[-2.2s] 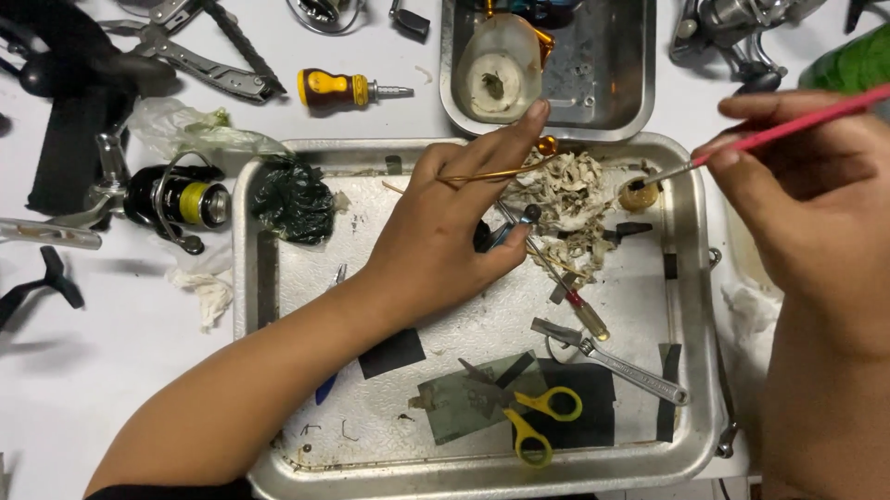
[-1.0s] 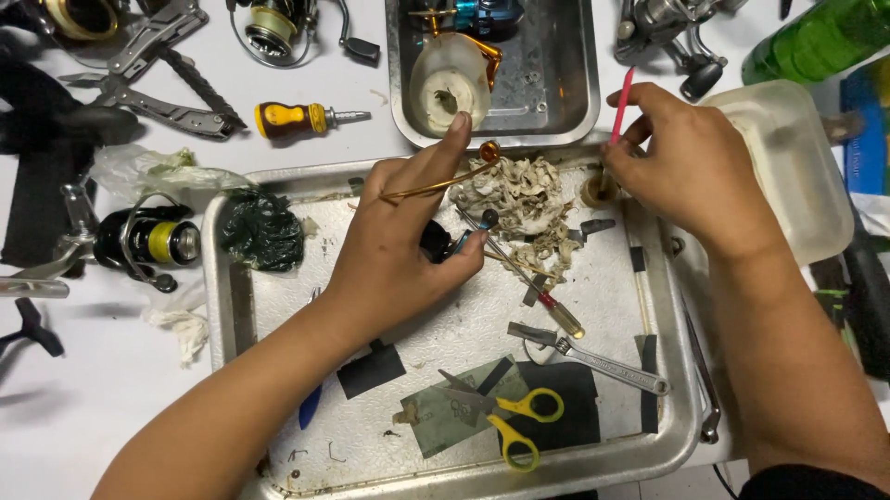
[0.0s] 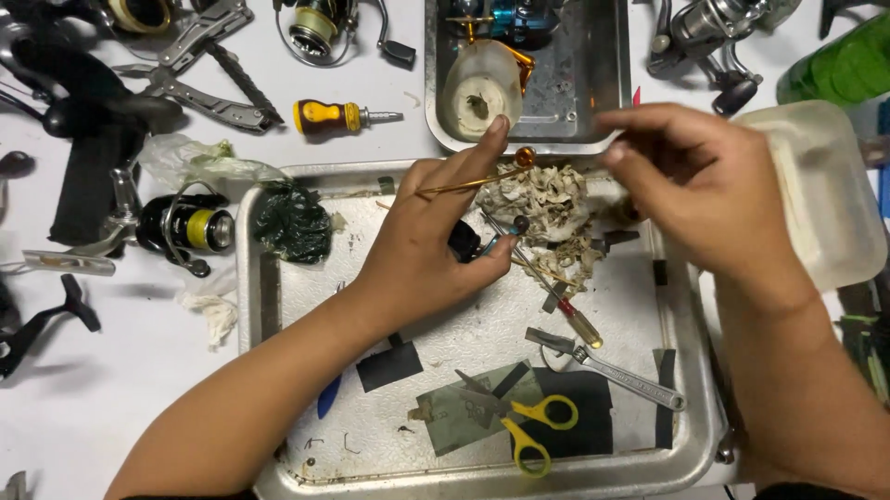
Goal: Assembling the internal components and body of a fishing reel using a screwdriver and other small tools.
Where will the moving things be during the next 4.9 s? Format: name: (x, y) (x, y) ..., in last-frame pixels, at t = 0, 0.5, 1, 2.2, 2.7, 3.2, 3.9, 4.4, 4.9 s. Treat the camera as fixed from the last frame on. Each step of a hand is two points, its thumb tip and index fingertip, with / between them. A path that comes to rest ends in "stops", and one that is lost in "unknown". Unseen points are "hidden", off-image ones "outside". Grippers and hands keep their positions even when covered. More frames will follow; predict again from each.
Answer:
black and blue reel rotor with gold bail wire: (470, 233) (461, 224) (461, 224) (485, 224) (489, 224) (498, 217) (517, 206) (534, 200) (544, 188)
left hand: (513, 241)/(495, 130) (513, 244)/(479, 109) (506, 249)/(467, 124) (450, 219)/(487, 200) (454, 215)/(492, 190) (478, 222)/(501, 170) (523, 246)/(523, 170) (543, 256)/(539, 163) (505, 242)/(508, 179)
right hand: (606, 155)/(596, 126) (543, 247)/(521, 196) (530, 250)/(519, 222) (541, 201)/(544, 171) (543, 198)/(546, 173) (543, 186)/(545, 163) (559, 177)/(570, 149) (564, 160)/(568, 150) (580, 160)/(589, 143)

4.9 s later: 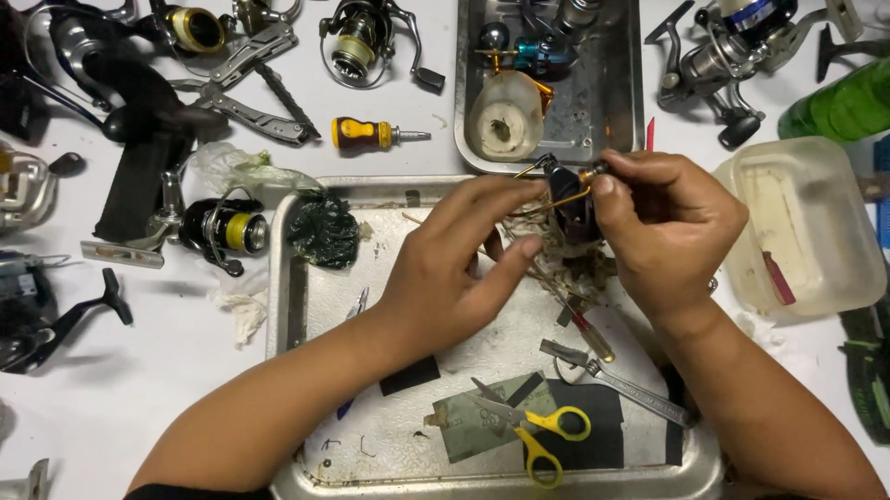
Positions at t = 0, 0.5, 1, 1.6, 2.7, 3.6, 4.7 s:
black and blue reel rotor with gold bail wire: (567, 201) (527, 178) (509, 206) (477, 197) (507, 264) (505, 261) (482, 231)
long screwdriver with red and clear handle: (569, 308) (569, 308) (569, 308) (549, 284) (695, 175) (658, 178) (652, 176)
left hand: (535, 247)/(540, 189) (522, 220)/(519, 168) (505, 208)/(497, 194) (458, 156)/(450, 157) (518, 221)/(509, 221) (519, 219)/(511, 220) (503, 203)/(495, 197)
right hand: (603, 176)/(611, 162) (539, 194)/(534, 181) (539, 226)/(512, 196) (572, 336)/(575, 295) (809, 183)/(722, 155) (773, 162)/(740, 92) (742, 171)/(726, 142)

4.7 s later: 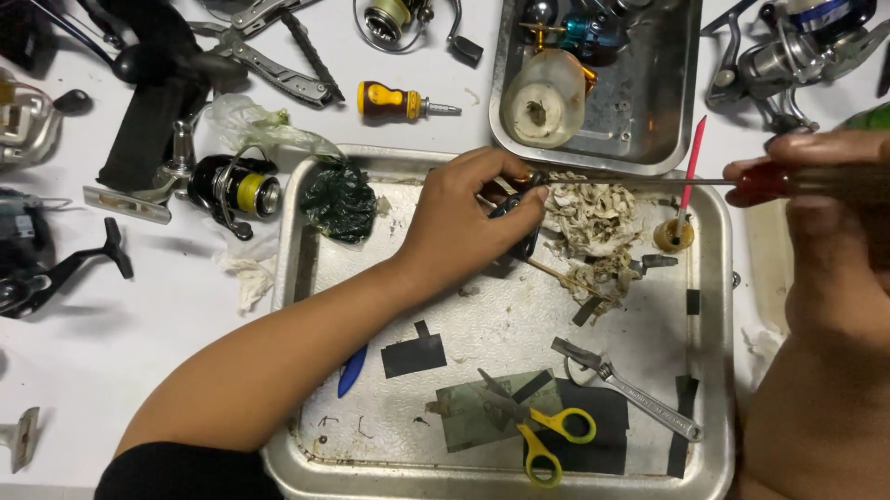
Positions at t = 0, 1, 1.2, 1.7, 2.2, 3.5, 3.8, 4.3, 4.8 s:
black and blue reel rotor with gold bail wire: (515, 222) (493, 206) (494, 203) (493, 200) (491, 197) (490, 198) (491, 195) (489, 197) (480, 182)
long screwdriver with red and clear handle: (716, 182) (709, 191) (709, 196) (701, 191) (703, 195) (690, 192) (683, 194) (676, 197) (669, 197)
left hand: (542, 194)/(532, 187) (529, 185)/(516, 182) (529, 187)/(518, 181) (526, 183)/(513, 178) (525, 183)/(510, 174) (524, 179)/(509, 174) (520, 172)/(507, 169) (518, 175)/(502, 175) (510, 159)/(490, 156)
right hand: (816, 186)/(800, 153) (748, 203)/(778, 163) (800, 199)/(779, 188) (762, 190)/(768, 180) (748, 238)/(784, 209) (746, 201)/(750, 185) (728, 207)/(749, 192) (710, 215)/(729, 172) (699, 225)/(692, 181)

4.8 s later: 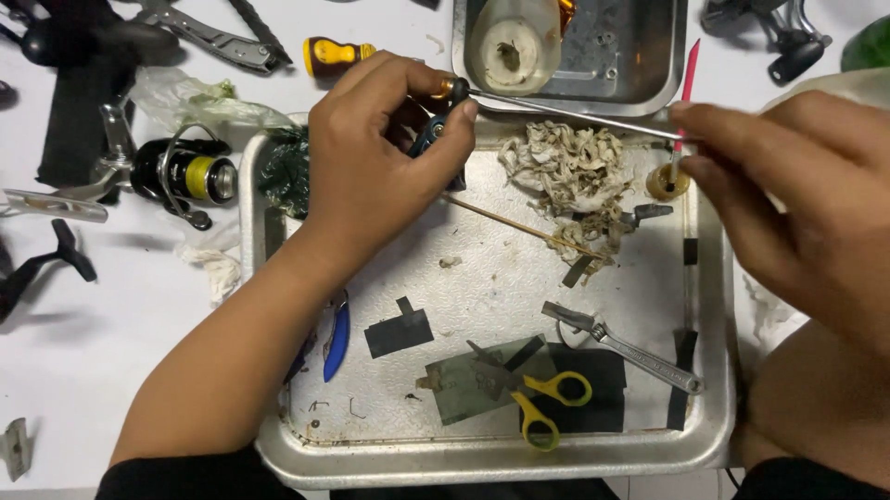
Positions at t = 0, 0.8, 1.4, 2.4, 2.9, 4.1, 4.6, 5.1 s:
black and blue reel rotor with gold bail wire: (434, 135) (418, 149) (408, 170) (403, 170) (381, 112) (423, 73) (457, 103) (493, 124)
long screwdriver with red and clear handle: (647, 129) (593, 182) (572, 199) (565, 219) (617, 175) (529, 284) stops
thin wooden skewer: (498, 218) (498, 218) (498, 218) (498, 218) (498, 218) (502, 199) (710, 86) (795, 93)
left hand: (465, 104)/(441, 103) (446, 132)/(432, 124) (437, 164)/(425, 146) (444, 182)/(423, 169) (411, 134)/(394, 101) (378, 118)/(378, 71) (462, 165)/(467, 131) (502, 186)/(514, 156)
right hand: (688, 159)/(678, 108) (641, 202)/(587, 182) (593, 223)/(569, 199) (593, 245)/(561, 217) (655, 200)/(615, 172) (535, 229)/(536, 237) (667, 151)/(667, 134) (719, 140)/(749, 112)

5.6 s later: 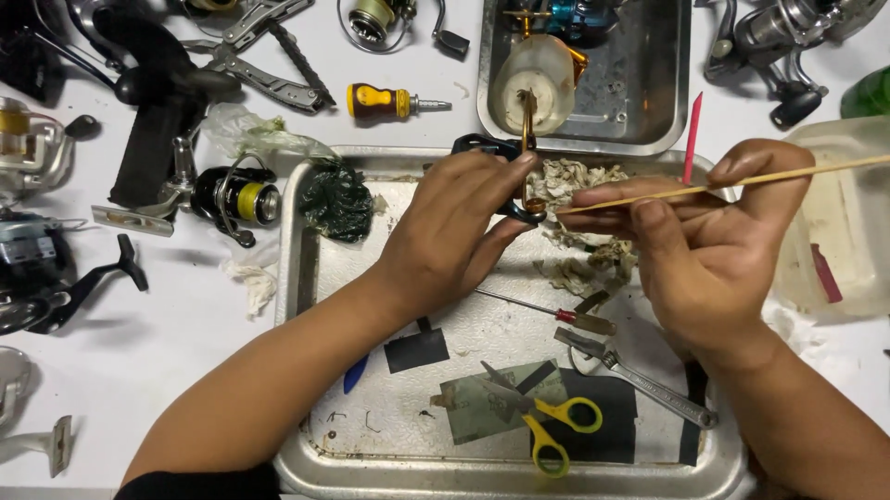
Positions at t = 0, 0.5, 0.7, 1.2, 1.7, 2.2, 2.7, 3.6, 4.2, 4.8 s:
black and blue reel rotor with gold bail wire: (506, 167) (508, 168) (508, 168) (508, 166) (510, 158) (510, 157) (511, 157) (510, 154) (497, 156) (398, 119)
thin wooden skewer: (730, 183) (718, 193) (718, 194) (713, 205) (723, 200) (726, 210) (725, 216) (738, 208) (760, 133) (504, 284)
left hand: (526, 224)/(521, 166) (532, 226)/(523, 165) (532, 227)/(524, 166) (535, 229)/(527, 172) (535, 221)/(534, 179) (535, 222)/(533, 178) (536, 222)/(532, 180) (534, 220)/(535, 180) (522, 223)/(513, 171) (379, 145)/(339, 88)
right hand: (651, 201)/(717, 184) (631, 204)/(699, 195) (631, 202)/(700, 196) (637, 207)/(706, 205) (634, 208)/(702, 198) (633, 217)/(702, 215) (631, 221)/(701, 208) (638, 213)/(707, 208) (646, 178)/(680, 153) (605, 251)/(585, 228)

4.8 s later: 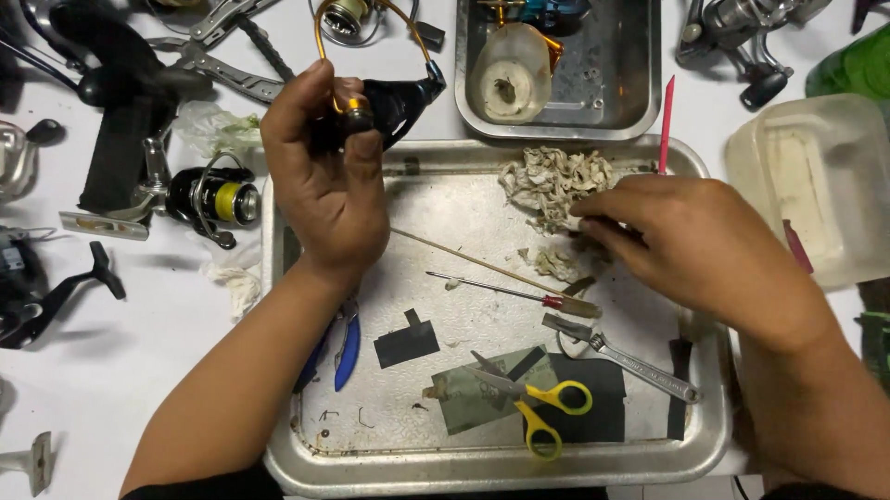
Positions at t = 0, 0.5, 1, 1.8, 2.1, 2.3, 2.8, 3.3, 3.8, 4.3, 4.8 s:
black and blue reel rotor with gold bail wire: (378, 108) (448, 170) (472, 187) (497, 166) (496, 166) (498, 167) (509, 172) (502, 169) (509, 167) (502, 168) (484, 156)
crumpled dirty shredded rag: (559, 197) (557, 198) (553, 200) (564, 166) (569, 160) (567, 164) (575, 170) (565, 175) (569, 174) (565, 180) (545, 197)
left hand: (360, 135)/(317, 78) (446, 174)/(435, 133) (493, 203)/(486, 162) (521, 213)/(519, 206) (524, 207)/(513, 209) (528, 213)/(508, 223) (523, 224)/(520, 213) (522, 223)/(524, 209) (532, 222)/(529, 224) (531, 229)/(524, 237) (511, 219)/(508, 212)
right hand: (590, 234)/(570, 212) (572, 241)/(571, 240) (585, 209)/(580, 178) (545, 223)/(543, 214) (536, 224)/(555, 224) (533, 234)/(552, 224) (555, 227)/(553, 205) (546, 234)/(559, 227) (556, 229)/(565, 189) (555, 234)/(583, 213) (572, 207)/(575, 178)

